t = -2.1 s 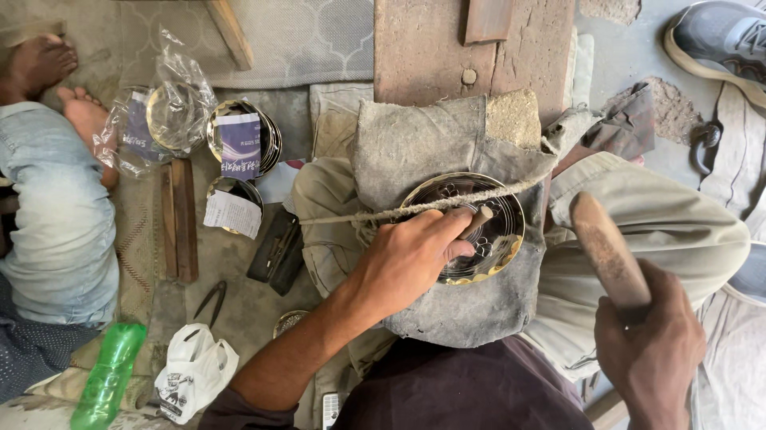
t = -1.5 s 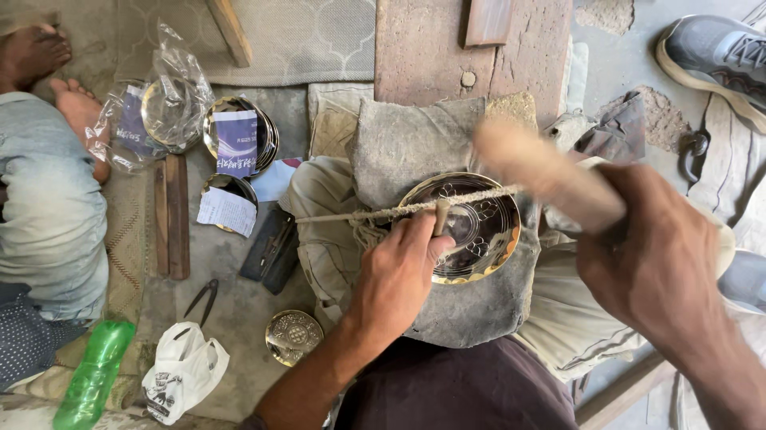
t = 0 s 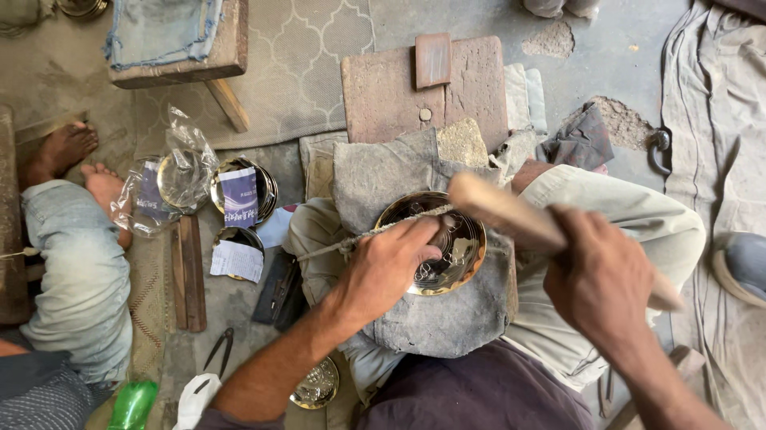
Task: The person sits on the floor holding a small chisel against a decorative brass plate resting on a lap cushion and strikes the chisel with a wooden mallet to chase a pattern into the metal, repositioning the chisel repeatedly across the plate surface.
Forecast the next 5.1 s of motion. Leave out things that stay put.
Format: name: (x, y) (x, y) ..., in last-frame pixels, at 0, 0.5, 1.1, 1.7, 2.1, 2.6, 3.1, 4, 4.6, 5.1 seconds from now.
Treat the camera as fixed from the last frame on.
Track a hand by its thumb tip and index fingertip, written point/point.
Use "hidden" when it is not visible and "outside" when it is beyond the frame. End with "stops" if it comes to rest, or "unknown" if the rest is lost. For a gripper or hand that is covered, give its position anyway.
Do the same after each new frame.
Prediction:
wooden mallet stick: (563, 239) (580, 226) (559, 303) (562, 253) (561, 214) (579, 204) (601, 300) (665, 379) stops
small metal chisel: (447, 243) (420, 238) (481, 249) (437, 240) (410, 235) (441, 230) (391, 229) (352, 247) (363, 255) (351, 265)
left hand: (437, 250)/(436, 226) (433, 250)/(417, 234) (456, 260)/(475, 242) (439, 251)/(441, 229) (423, 247)/(407, 232) (438, 251)/(434, 221) (409, 239)/(402, 220) (365, 262)/(350, 260) (372, 266)/(360, 247) (375, 274)/(359, 253)
right hand: (555, 249)/(553, 215) (559, 229)/(544, 194) (551, 318)/(573, 291) (555, 256)/(545, 217) (537, 217)/(532, 191) (571, 234)/(576, 189) (582, 326)/(603, 295) (458, 238)/(497, 216) (461, 265)/(489, 243) (531, 284)/(540, 274)

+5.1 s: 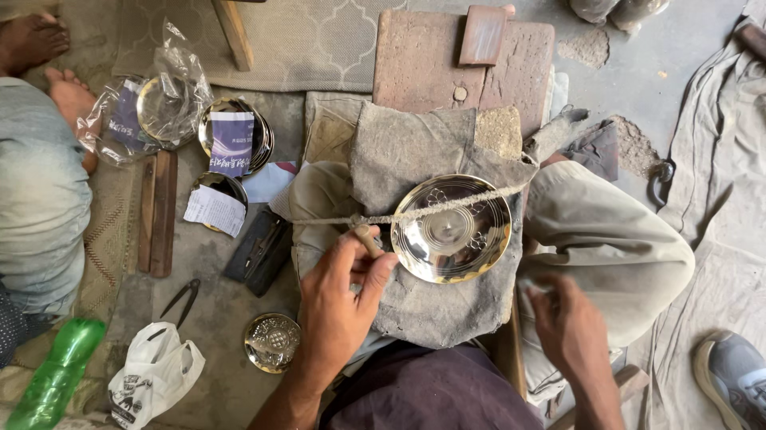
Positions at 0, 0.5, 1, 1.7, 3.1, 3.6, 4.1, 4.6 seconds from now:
wooden mallet stick: (616, 389) (553, 310) (584, 188) (623, 237) (583, 234) (522, 207) (527, 204) (587, 205)
small metal chisel: (369, 242) (431, 221) (425, 223) (490, 214) (457, 211) (420, 225) (421, 225) (454, 211)
left hand: (394, 257)/(378, 232) (455, 230)/(434, 219) (453, 231)/(432, 221) (482, 236)/(489, 202) (466, 231)/(458, 200) (443, 227)/(421, 230) (445, 228)/(424, 233) (467, 230)/(452, 207)
right hand: (531, 291)/(539, 282) (546, 329)/(566, 310) (578, 214)/(604, 155) (619, 256)/(636, 215) (603, 240)/(617, 200) (554, 201)/(541, 144) (553, 200)/(549, 144) (613, 214)/(600, 167)

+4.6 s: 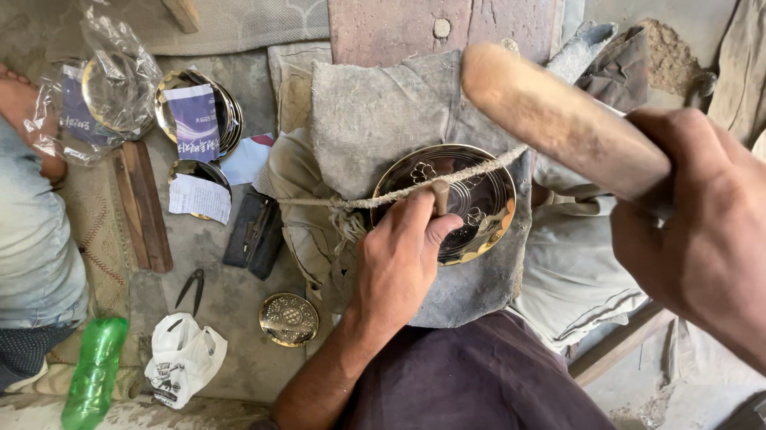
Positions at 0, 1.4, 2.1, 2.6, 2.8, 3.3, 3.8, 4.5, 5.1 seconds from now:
wooden mallet stick: (610, 153) (680, 207) (603, 133) (578, 161) (604, 156) (616, 252) (631, 285) (603, 282) (634, 215)
small metal chisel: (440, 199) (460, 193) (434, 197) (422, 208) (426, 207) (506, 217) (480, 205) (510, 232) (469, 203)
left hand: (459, 222)/(439, 194) (455, 220)/(456, 178) (449, 219)/(430, 193) (444, 226)/(419, 217) (446, 227)/(425, 209) (476, 241)/(488, 218) (464, 227)/(474, 192) (469, 235)/(494, 229) (454, 234)/(461, 194)
right hand: (650, 187)/(632, 125) (609, 245)/(655, 217) (625, 181)/(615, 115) (612, 184)/(598, 137) (623, 191)/(632, 126) (622, 289)/(642, 246) (594, 315)/(635, 287) (596, 292)/(641, 258) (623, 251)/(637, 196)

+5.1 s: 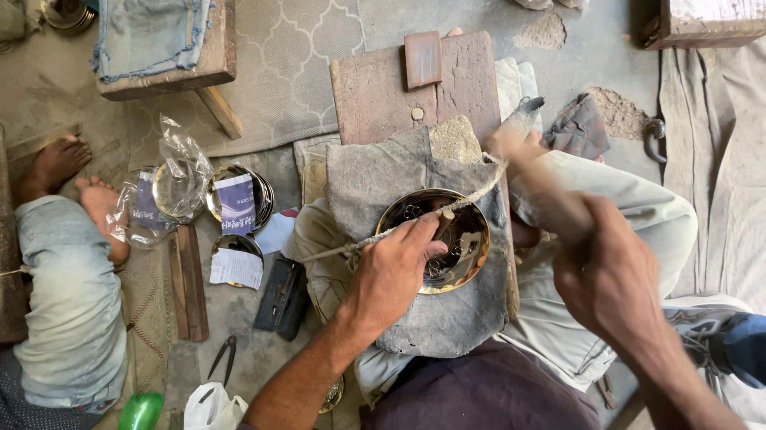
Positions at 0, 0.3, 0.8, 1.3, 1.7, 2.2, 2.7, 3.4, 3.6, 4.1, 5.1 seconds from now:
wooden mallet stick: (569, 217) (562, 207) (557, 203) (575, 281) (579, 279) (530, 206) (543, 195) (604, 244) (595, 224) (505, 194) (676, 424)
small metal chisel: (444, 223) (410, 230) (440, 228) (483, 243) (483, 245) (423, 229) (421, 227) (479, 232) (467, 231) (402, 238) (342, 266)
left hand: (436, 248)/(436, 217) (428, 240)/(412, 236) (448, 246)/(437, 220) (457, 247)/(471, 239) (453, 251)/(468, 241) (431, 244)/(420, 219) (436, 240)/(424, 223) (451, 241)/(462, 234) (445, 249)/(454, 231) (418, 248)/(400, 241) (354, 271)/(338, 259)
right hand: (569, 247)/(566, 204) (533, 213)/(542, 173) (583, 231)/(579, 173) (576, 305)/(593, 269) (566, 296)/(584, 263) (555, 222)/(543, 177) (566, 207)/(544, 167) (578, 267)/(591, 243) (575, 256)/(586, 225) (539, 196)/(509, 154) (485, 290)/(495, 272)

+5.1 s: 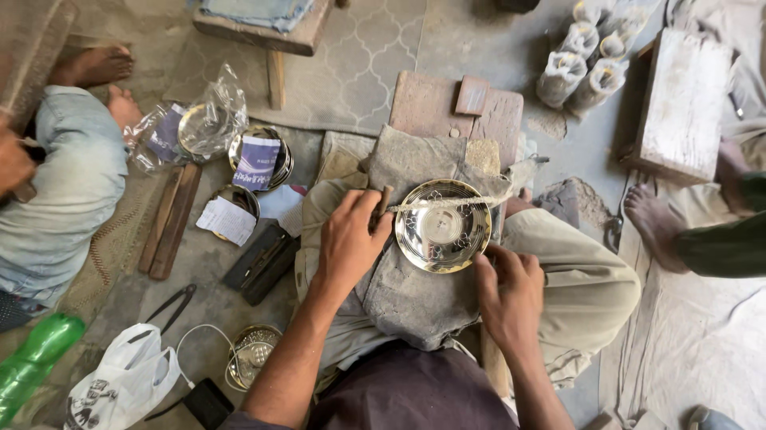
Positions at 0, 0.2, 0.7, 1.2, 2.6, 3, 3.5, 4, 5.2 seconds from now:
wooden mallet stick: (602, 423) (602, 423) (602, 423) (602, 423) (496, 159) (475, 159) (502, 196) (586, 230) (547, 321)
small metal chisel: (382, 205) (386, 202) (378, 210) (399, 217) (427, 207) (422, 215) (445, 208) (468, 201) (488, 235)
left hand: (390, 212)/(380, 198) (386, 217)/(378, 200) (386, 219)/(375, 205) (417, 225)/(410, 220) (444, 215)/(428, 214) (442, 219)/(425, 222) (444, 229)/(429, 236) (464, 225)/(466, 195) (467, 233)/(472, 230)
right hand: (484, 264)/(493, 255) (474, 234)/(488, 231) (444, 247)/(495, 208) (487, 303)/(506, 270) (523, 159)/(502, 145) (504, 164)/(480, 145) (523, 184)/(496, 171) (575, 248)/(583, 221) (518, 312)/(539, 293)

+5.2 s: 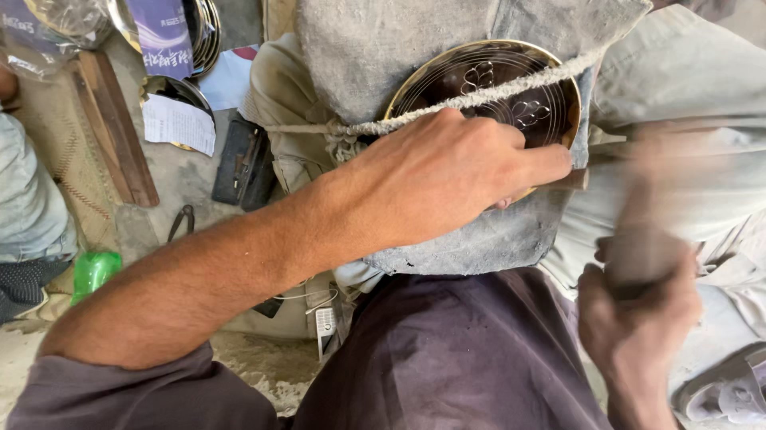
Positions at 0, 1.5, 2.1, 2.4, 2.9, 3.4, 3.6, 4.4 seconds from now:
wooden mallet stick: (644, 239) outside (658, 263) (659, 274) (700, 259) (763, 116) (752, 26) (713, 205)
small metal chisel: (566, 180) (498, 120) (601, 200) (621, 184) (613, 190) (484, 122) (469, 128) (609, 156)
left hand: (519, 178)/(531, 167) (520, 145)/(506, 101) (556, 180)/(596, 174) (570, 186)/(634, 165) (556, 192)/(619, 173) (519, 144)/(487, 130) (513, 145)/(481, 143) (567, 181)/(616, 135)
right hand: (603, 267)/(649, 237) outside (648, 251)/(689, 230) (629, 276)/(682, 264) (674, 269)/(726, 242) outside outside (723, 226)/(731, 194)

